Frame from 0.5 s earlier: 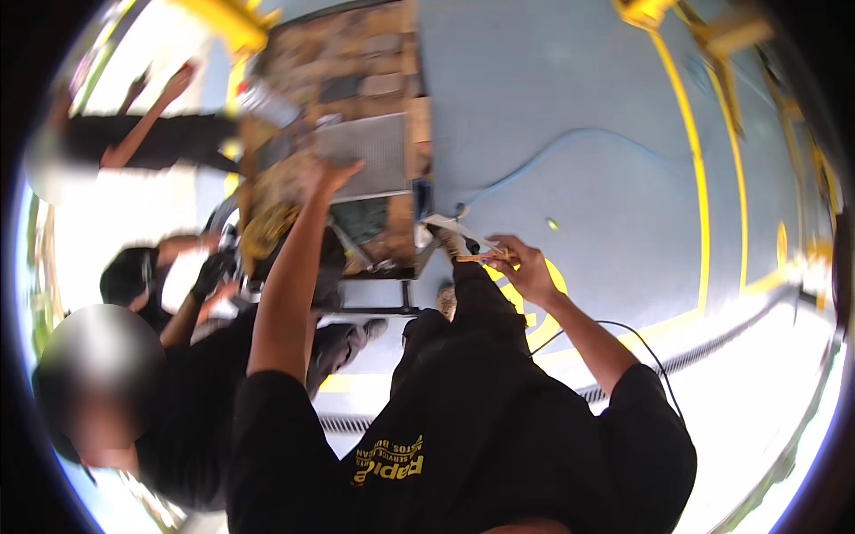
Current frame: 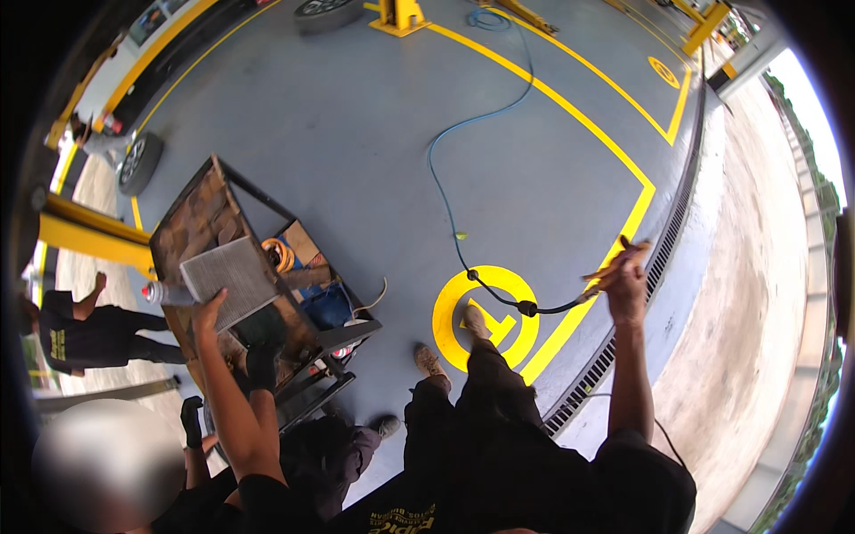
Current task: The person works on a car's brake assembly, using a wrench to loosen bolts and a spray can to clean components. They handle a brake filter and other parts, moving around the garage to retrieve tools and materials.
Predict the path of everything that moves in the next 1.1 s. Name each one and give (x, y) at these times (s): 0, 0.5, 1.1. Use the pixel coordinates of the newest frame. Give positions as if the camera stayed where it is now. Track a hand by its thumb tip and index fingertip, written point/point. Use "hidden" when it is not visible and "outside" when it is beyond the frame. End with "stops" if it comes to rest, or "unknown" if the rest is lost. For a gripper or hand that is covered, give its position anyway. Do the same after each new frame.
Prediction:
gray pleated air filter: (228, 282) (464, 250) (723, 243)
air blow gun with hose: (625, 262) (760, 400) (732, 357)
left hand: (224, 292)/(204, 297) (468, 291)/(432, 275) (725, 255)/(712, 244)
right hand: (630, 255)/(619, 247) (756, 387)/(756, 383) (732, 357)/(732, 356)

